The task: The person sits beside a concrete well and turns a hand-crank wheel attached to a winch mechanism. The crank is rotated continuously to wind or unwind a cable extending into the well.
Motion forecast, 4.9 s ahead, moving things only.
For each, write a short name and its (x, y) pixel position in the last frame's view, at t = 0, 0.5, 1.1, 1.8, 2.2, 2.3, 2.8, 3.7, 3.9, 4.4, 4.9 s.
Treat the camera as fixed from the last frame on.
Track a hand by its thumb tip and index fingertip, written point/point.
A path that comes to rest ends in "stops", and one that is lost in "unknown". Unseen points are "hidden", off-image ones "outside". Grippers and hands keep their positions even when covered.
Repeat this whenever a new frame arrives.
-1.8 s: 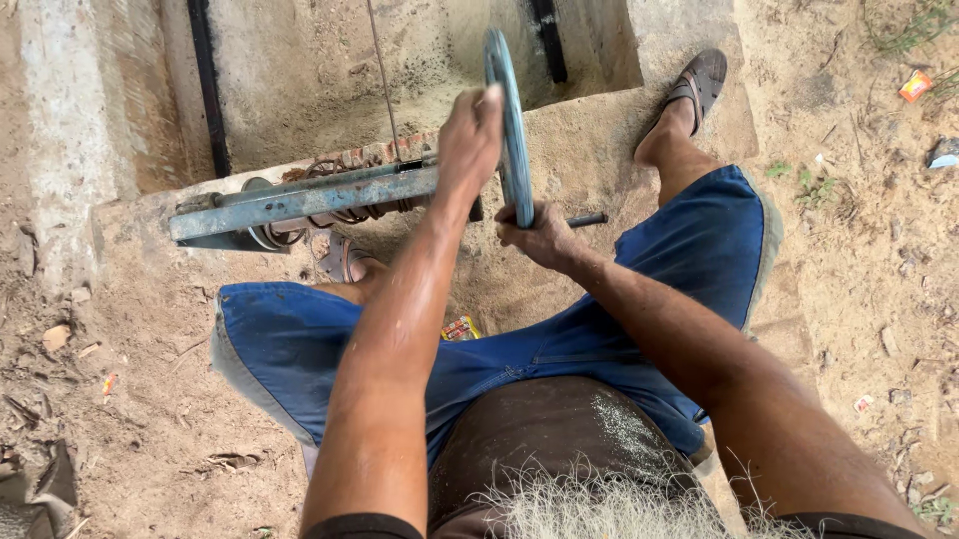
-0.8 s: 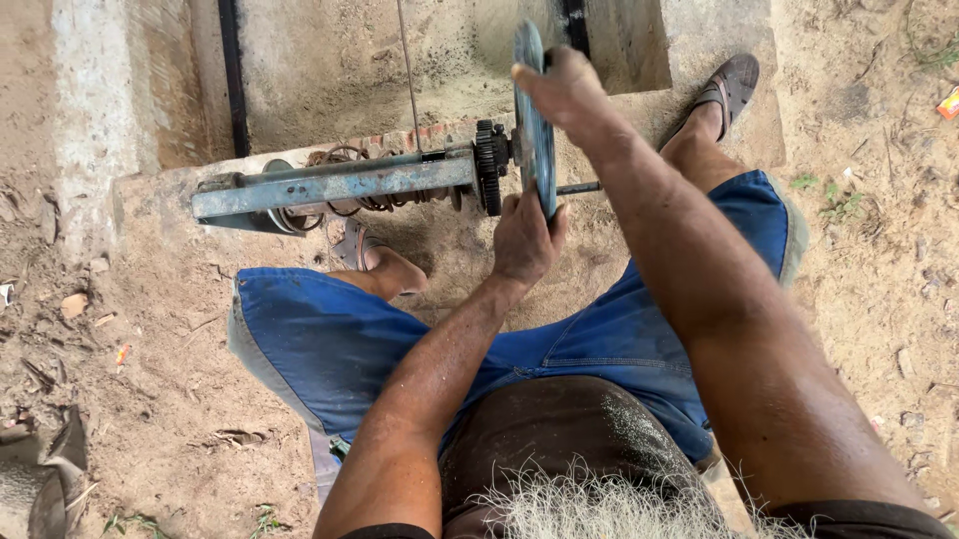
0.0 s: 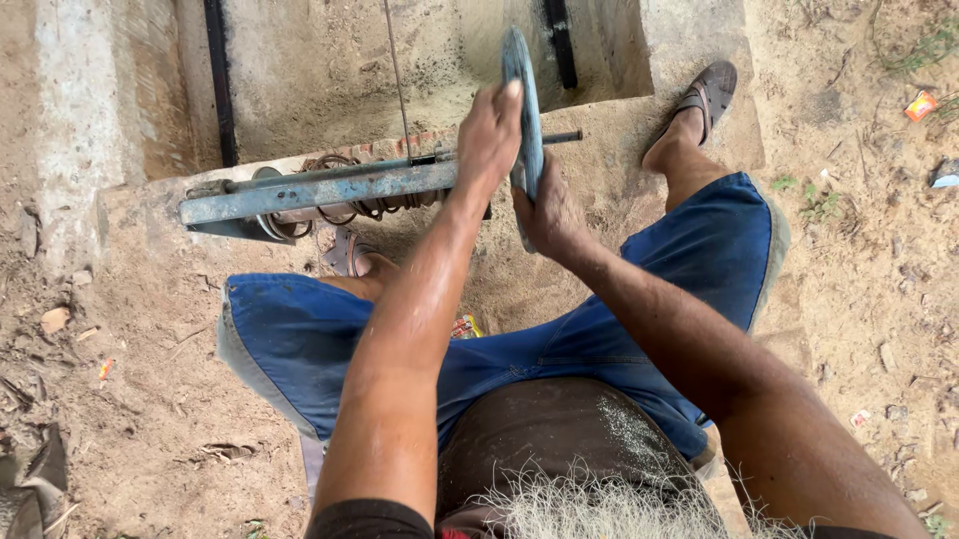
left hand: (515, 93)/(509, 98) (547, 106)/(528, 114) (556, 188)/(532, 172) (556, 225)/(537, 204) (507, 193)/(492, 175) (494, 167)/(478, 152) (532, 53)/(516, 68) (556, 155)/(517, 121) (557, 168)/(519, 131) (552, 208)/(523, 169) (509, 105)/(501, 101)
right hand: (520, 188)/(542, 147) (547, 229)/(545, 209) (515, 95)/(530, 87) (511, 89)/(528, 70) (521, 123)/(539, 90) (521, 133)/(538, 98) (522, 183)/(542, 144) (542, 79)/(552, 80) (522, 72)/(540, 64) (512, 120)/(534, 93) (539, 139)/(522, 146)

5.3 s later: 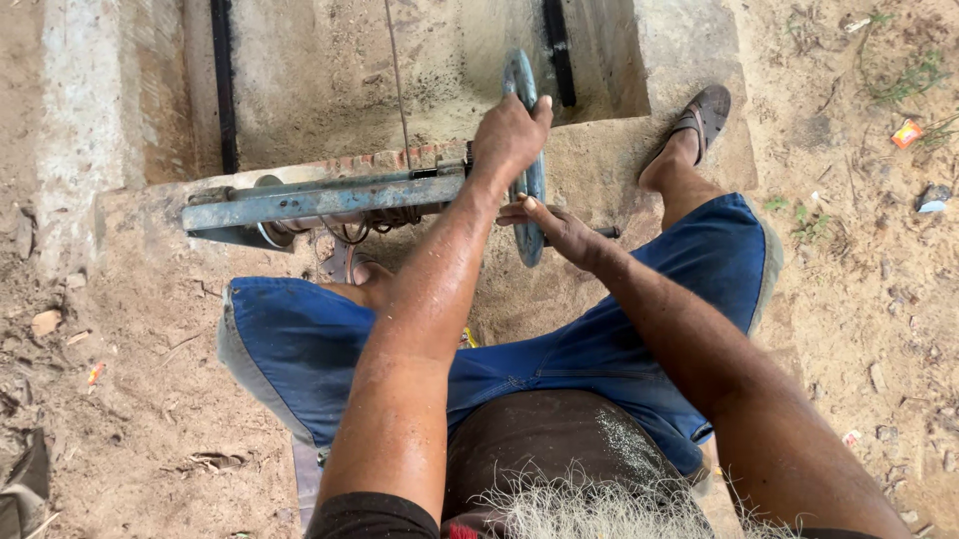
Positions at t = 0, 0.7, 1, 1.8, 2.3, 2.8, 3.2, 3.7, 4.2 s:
left hand: (544, 98)/(524, 117) (556, 231)/(520, 195) (553, 253)/(519, 216) (529, 99)/(517, 106) (551, 135)/(522, 123) (554, 229)/(529, 206) (540, 240)/(530, 216) (507, 140)/(494, 129) (548, 120)/(522, 120)
right hand: (527, 201)/(504, 207) (539, 76)/(536, 88) (517, 101)/(519, 106) (523, 231)/(530, 210) (556, 209)/(549, 204) (510, 107)/(523, 103) (517, 144)/(521, 140) (517, 212)/(525, 183) (526, 242)/(529, 194)

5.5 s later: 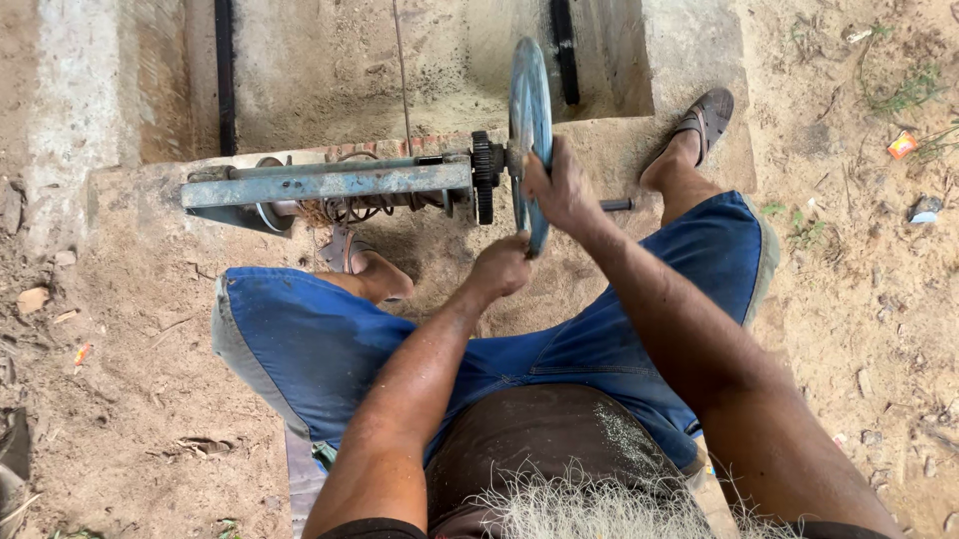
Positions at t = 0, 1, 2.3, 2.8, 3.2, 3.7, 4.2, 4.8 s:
left hand: (530, 255)/(533, 247) (556, 116)/(530, 105) (501, 172)/(510, 175) (561, 65)/(539, 82) (588, 73)/(552, 89) (585, 139)/(561, 121) (591, 206)/(568, 182) (546, 182)/(549, 173)
right hand: (531, 158)/(537, 156) (538, 260)/(528, 244) (532, 164)/(536, 146) (529, 213)/(536, 175) (545, 230)/(546, 197) (584, 90)/(582, 92) (537, 69)/(541, 66) (556, 117)/(552, 80)

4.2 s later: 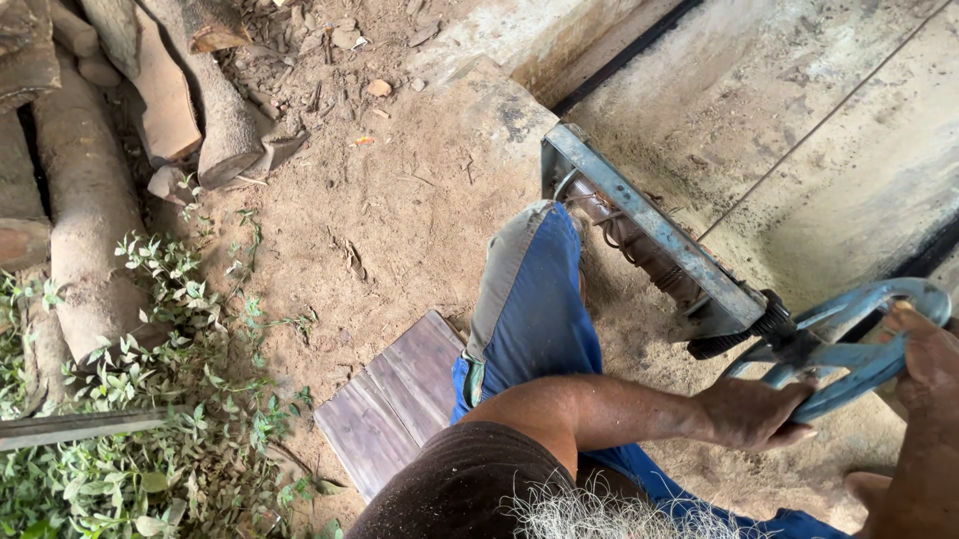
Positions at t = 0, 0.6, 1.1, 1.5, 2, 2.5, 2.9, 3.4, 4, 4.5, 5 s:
left hand: (823, 447)/(821, 408) (818, 392)/(808, 383) outside/(913, 343) (958, 372)/(908, 336) (891, 411)/(867, 360) (857, 432)/(856, 372) (806, 449)/(793, 406) (817, 348)/(804, 345) (949, 376)/(896, 349) (895, 412)/(877, 368) (815, 440)/(812, 401)
right hand: (899, 306)/(896, 305) (869, 354)/(898, 325) (791, 379)/(830, 383) (758, 402)/(798, 382) (890, 393)/(871, 393) (925, 313)/(935, 310) (879, 324)/(882, 317) (830, 368)/(831, 363) (733, 411)/(740, 404) (947, 368)/(920, 369) (910, 292)/(885, 306)

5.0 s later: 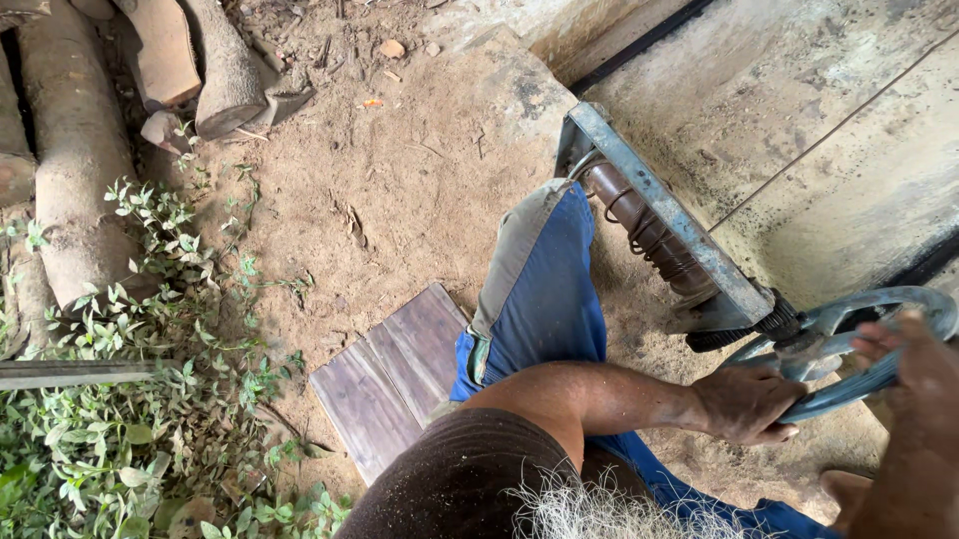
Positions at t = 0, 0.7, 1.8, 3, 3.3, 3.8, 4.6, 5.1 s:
left hand: (805, 438)/(806, 400) (831, 357)/(833, 341) (922, 378)/(928, 363) (843, 434)/(836, 397) (837, 440)/(831, 403) (797, 417)/(786, 395) outside/(895, 335) (934, 361)/(892, 346)
right hand: (913, 302)/(886, 313) (851, 352)/(867, 340) (738, 382)/(739, 387) (907, 304)/(920, 311) (888, 325)/(907, 328) (866, 358)/(889, 352) (813, 365)/(873, 366) (804, 374)/(858, 373)

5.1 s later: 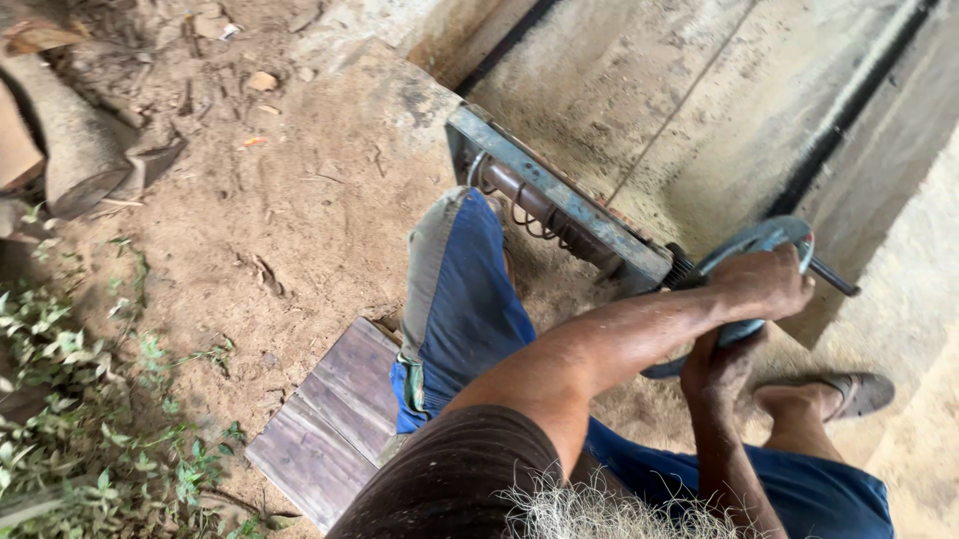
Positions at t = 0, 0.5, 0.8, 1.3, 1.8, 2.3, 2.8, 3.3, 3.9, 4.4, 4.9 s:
left hand: (813, 280)/(781, 273) (777, 308)/(760, 287) (747, 335)/(742, 293) (727, 354)/(727, 311) (694, 349)/(688, 334) (749, 260)/(739, 257) (791, 277)/(755, 253) (740, 333)/(728, 295) (688, 372)/(690, 344) (651, 379)/(670, 362) (682, 299)/(679, 299)
right hand: (715, 319)/(758, 305) (824, 337)/(764, 315) (802, 279)/(805, 275) (765, 246)/(788, 245) (736, 284)/(807, 268) (683, 329)/(769, 313) (649, 363)/(735, 341) (728, 356)/(721, 343) (761, 252)/(761, 253) (727, 293)/(746, 288) (681, 320)/(684, 320)

